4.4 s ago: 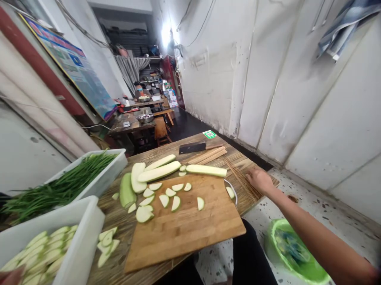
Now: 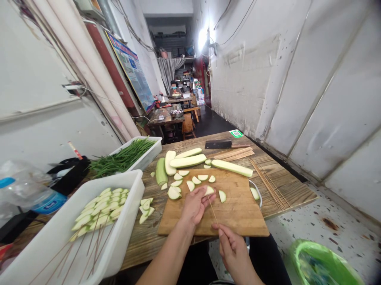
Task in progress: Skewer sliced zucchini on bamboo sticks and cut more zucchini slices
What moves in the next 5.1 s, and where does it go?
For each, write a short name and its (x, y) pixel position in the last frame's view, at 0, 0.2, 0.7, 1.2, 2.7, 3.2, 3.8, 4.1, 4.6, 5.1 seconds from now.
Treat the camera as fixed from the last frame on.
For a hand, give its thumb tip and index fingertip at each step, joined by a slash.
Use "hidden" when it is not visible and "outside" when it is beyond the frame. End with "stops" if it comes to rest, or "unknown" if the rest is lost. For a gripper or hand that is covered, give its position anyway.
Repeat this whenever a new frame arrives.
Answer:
thin bamboo skewer: (215, 217) (215, 217) (216, 218) (222, 220) (226, 227) (222, 230) stops
half-moon zucchini slice: (209, 191) (209, 191) (210, 193) (219, 199) (224, 221) (220, 223) (220, 228) stops
half-moon zucchini slice: (190, 185) (190, 185) (190, 185) (190, 185) (196, 189) (204, 194) (201, 192) (201, 192) stops
left hand: (207, 188)/(208, 187) (207, 188)/(209, 188) (208, 191)/(210, 190) (218, 197)/(219, 196) (198, 196)/(197, 189) (201, 193)/(202, 191) (198, 191)/(200, 189) (198, 190)/(200, 189) (199, 190)/(200, 189) (203, 190)/(204, 189)
right hand: (218, 229)/(211, 228) (218, 229)/(210, 228) (218, 226)/(210, 225) (220, 217)/(214, 222) (226, 229)/(222, 238) (222, 230)/(219, 240) (222, 234)/(219, 244) (222, 234)/(218, 243) (224, 236)/(219, 246) (222, 233)/(219, 244)

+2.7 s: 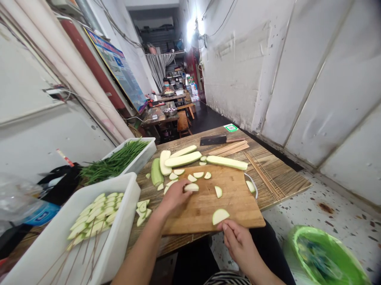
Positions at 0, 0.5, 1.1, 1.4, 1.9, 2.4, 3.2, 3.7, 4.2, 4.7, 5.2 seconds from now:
thin bamboo skewer: (222, 222) (218, 225) (218, 227) (218, 227) (219, 228) (219, 227) (218, 225) (221, 227) (224, 220) (225, 213) (222, 216)
half-moon zucchini slice: (220, 216) (216, 219) (216, 223) (216, 224) (217, 224) (217, 224) (216, 220) (219, 222) (221, 212) (222, 206) (220, 211)
half-moon zucchini slice: (191, 188) (199, 192) (197, 190) (197, 190) (197, 189) (199, 190) (201, 191) (204, 192) (217, 203) (217, 197) (214, 202)
left hand: (194, 193)/(193, 187) (197, 191)/(198, 189) (194, 189)/(196, 186) (194, 188)/(195, 187) (194, 188)/(196, 187) (198, 188)/(200, 187) (198, 189)/(201, 189) (203, 191)/(204, 190) (212, 197)/(214, 196) (175, 194)/(159, 186) (177, 199)/(172, 183)
right hand: (223, 224)/(219, 233) (218, 226)/(216, 236) (219, 230)/(216, 239) (218, 230)/(215, 238) (220, 232)/(217, 241) (219, 229)/(216, 239) (218, 227)/(216, 238) (221, 230)/(220, 241) (222, 220)/(220, 232) (224, 214)/(222, 221) (223, 218)/(221, 226)

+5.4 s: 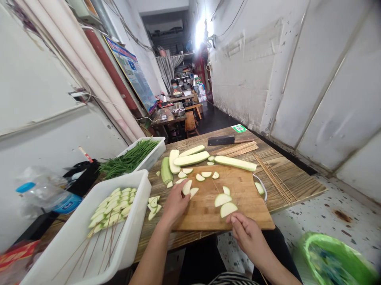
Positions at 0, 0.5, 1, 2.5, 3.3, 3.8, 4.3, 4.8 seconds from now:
thin bamboo skewer: (230, 215) (227, 219) (228, 225) (227, 223) (226, 232) (226, 229) (227, 225) (232, 219)
half-moon zucchini slice: (228, 209) (225, 213) (226, 220) (225, 218) (224, 225) (225, 224) (225, 217) (230, 213)
half-moon zucchini slice: (223, 199) (218, 204) (219, 211) (219, 208) (218, 214) (219, 213) (219, 207) (225, 202)
half-moon zucchini slice: (187, 187) (203, 189) (206, 186) (211, 188) (211, 188) (214, 191) (217, 194) (222, 193)
left hand: (189, 194)/(188, 179) (203, 190)/(200, 184) (202, 186)/(204, 184) (207, 188)/(208, 186) (209, 183)/(213, 184) (211, 186)/(214, 187) (215, 189)/(219, 191) (194, 189)/(192, 184)
right hand: (232, 217)/(229, 225) (227, 220)/(225, 228) (229, 228)/(227, 237) (227, 224)/(224, 233) (226, 230)/(222, 239) (226, 231)/(222, 240) (226, 224)/(223, 233) (231, 219)/(228, 228)

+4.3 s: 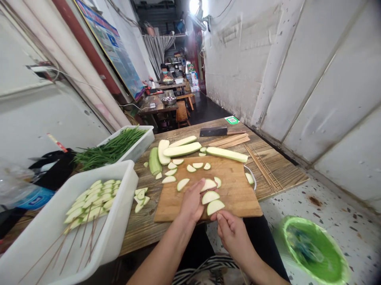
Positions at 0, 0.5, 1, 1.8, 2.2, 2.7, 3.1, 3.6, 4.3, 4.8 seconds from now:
thin bamboo skewer: (218, 214) (223, 208) (217, 217) (213, 223) (213, 225) stops
half-moon zucchini slice: (215, 207) (221, 202) (215, 211) (210, 219) (210, 219) (211, 220) stops
half-moon zucchini slice: (210, 197) (216, 192) (209, 202) (204, 210) stops
half-moon zucchini slice: (208, 184) (214, 184) (205, 192) (200, 200) stops
half-moon zucchini slice: (183, 184) (183, 184) (191, 183) stops
left hand: (206, 180)/(210, 181) (184, 180)/(182, 175) (190, 182)/(187, 178) (187, 179)/(188, 179) (189, 180)/(192, 180) (191, 181)/(194, 180) stops
right hand: (216, 213)/(213, 222) (222, 209)/(219, 217) (217, 218)/(215, 229) (214, 226)/(212, 238) (213, 226)/(212, 237) (213, 227)/(211, 239) stops

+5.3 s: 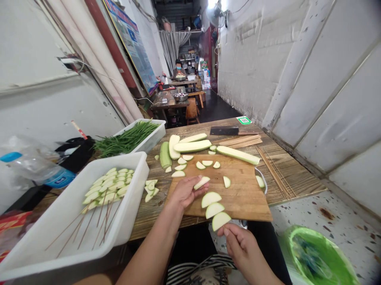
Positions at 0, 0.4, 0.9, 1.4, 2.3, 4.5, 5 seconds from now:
half-moon zucchini slice: (202, 182) (202, 183) (206, 184) (208, 180) (211, 183) hidden hidden
left hand: (203, 177)/(205, 178) (204, 178)/(206, 179) (206, 178)/(209, 178) (205, 174)/(209, 177) (211, 178)/(214, 180) unknown
right hand: (223, 229)/(220, 240) (224, 228)/(220, 239) (224, 227)/(221, 237) (223, 224)/(220, 236) (222, 223)/(219, 233) (284, 171)/(286, 170) (280, 168)/(282, 166)

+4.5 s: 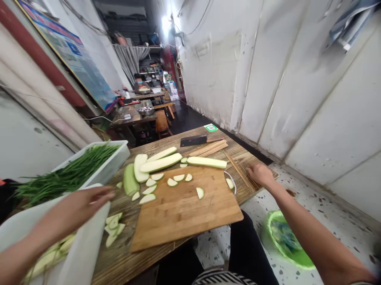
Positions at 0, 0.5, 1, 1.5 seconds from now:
thin bamboo skewer: hidden hidden (236, 179) (196, 206)
half-moon zucchini slice: (179, 177) (179, 177) (181, 176) (176, 187)
right hand: (247, 168)/(249, 166) (245, 165)/(247, 163) (242, 187)/(240, 186) (212, 221)/(203, 215)

